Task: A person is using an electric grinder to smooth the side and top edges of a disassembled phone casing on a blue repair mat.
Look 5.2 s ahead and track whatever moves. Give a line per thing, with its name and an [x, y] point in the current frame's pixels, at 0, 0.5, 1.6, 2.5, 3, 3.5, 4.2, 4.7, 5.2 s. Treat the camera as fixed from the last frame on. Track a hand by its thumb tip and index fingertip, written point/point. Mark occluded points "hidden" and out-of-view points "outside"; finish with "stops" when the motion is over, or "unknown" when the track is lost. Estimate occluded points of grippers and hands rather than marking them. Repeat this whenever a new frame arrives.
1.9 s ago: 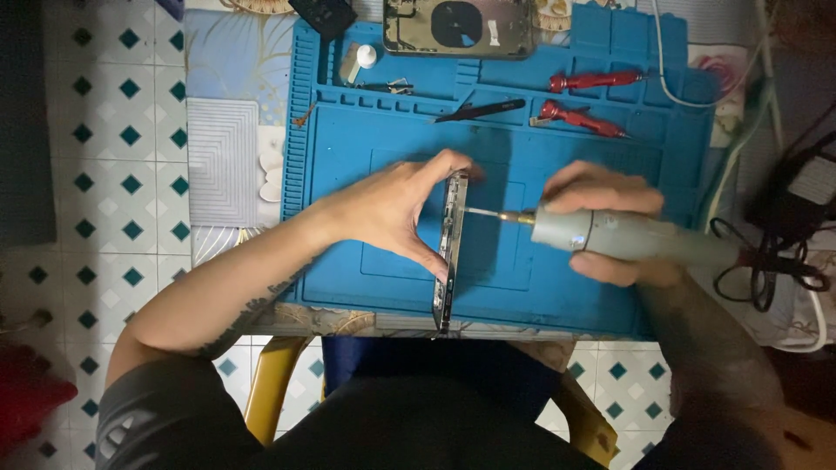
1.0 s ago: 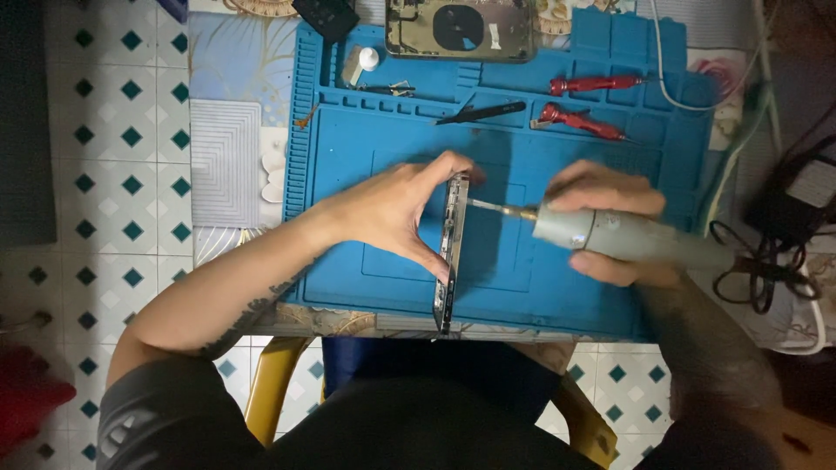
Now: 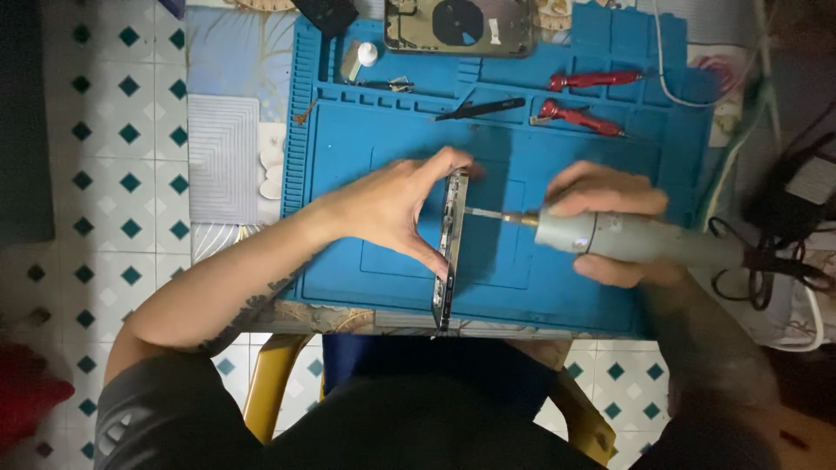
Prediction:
right hand: [572, 262]/[554, 215] [567, 261]/[548, 216] [570, 265]/[551, 216] [567, 267]/[547, 222] [565, 261]/[546, 213] [564, 265]/[545, 216] [564, 258]/[546, 211] [566, 275]/[539, 230] [570, 277]/[542, 231]

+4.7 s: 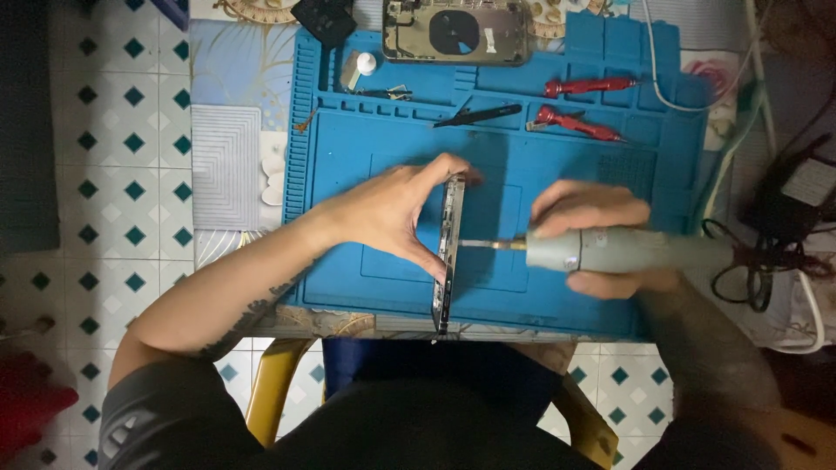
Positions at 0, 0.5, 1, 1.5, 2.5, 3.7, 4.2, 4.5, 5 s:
right hand: [564, 278]/[536, 234] [568, 280]/[539, 235] [566, 281]/[543, 237] [565, 280]/[546, 230] [568, 274]/[553, 226] [561, 288]/[542, 237] stops

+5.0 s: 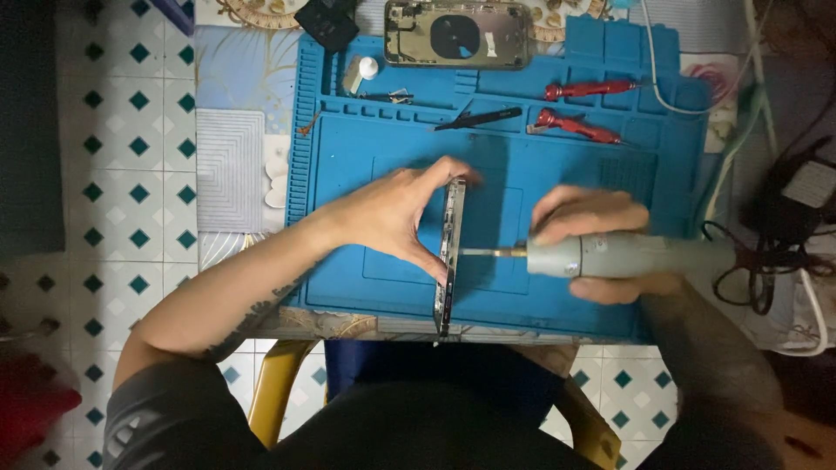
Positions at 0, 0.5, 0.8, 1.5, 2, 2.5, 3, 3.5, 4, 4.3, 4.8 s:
grey electric rotary grinder: [617, 256] [616, 249] [619, 257] [618, 254] [619, 246] [621, 248] [655, 244] [620, 240] [622, 226] stops
right hand: [566, 291]/[542, 238] [564, 287]/[548, 233] [568, 288]/[544, 237] [562, 290]/[540, 233] [562, 285]/[543, 229] [566, 277]/[548, 225] [590, 273]/[570, 225] [567, 258]/[550, 209] [569, 256]/[555, 208] [565, 247]/[554, 196] [565, 250]/[553, 199]

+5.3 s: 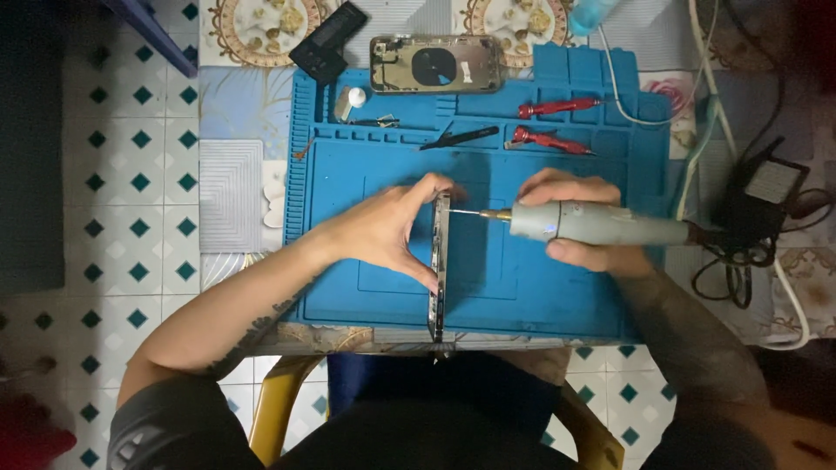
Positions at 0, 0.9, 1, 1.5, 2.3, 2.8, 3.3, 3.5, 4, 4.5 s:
grey electric rotary grinder: [589, 225] [589, 226] [593, 233] [621, 236] [589, 236] [592, 240] [593, 242] [594, 241] [590, 244] [588, 237]
right hand: [545, 252]/[528, 204] [543, 257]/[524, 213] [548, 262]/[530, 219] [565, 264]/[545, 216] [540, 261]/[525, 217] [541, 262]/[525, 219] [541, 267]/[524, 227] [545, 264]/[527, 225] [542, 274]/[522, 228] [540, 266]/[519, 221]

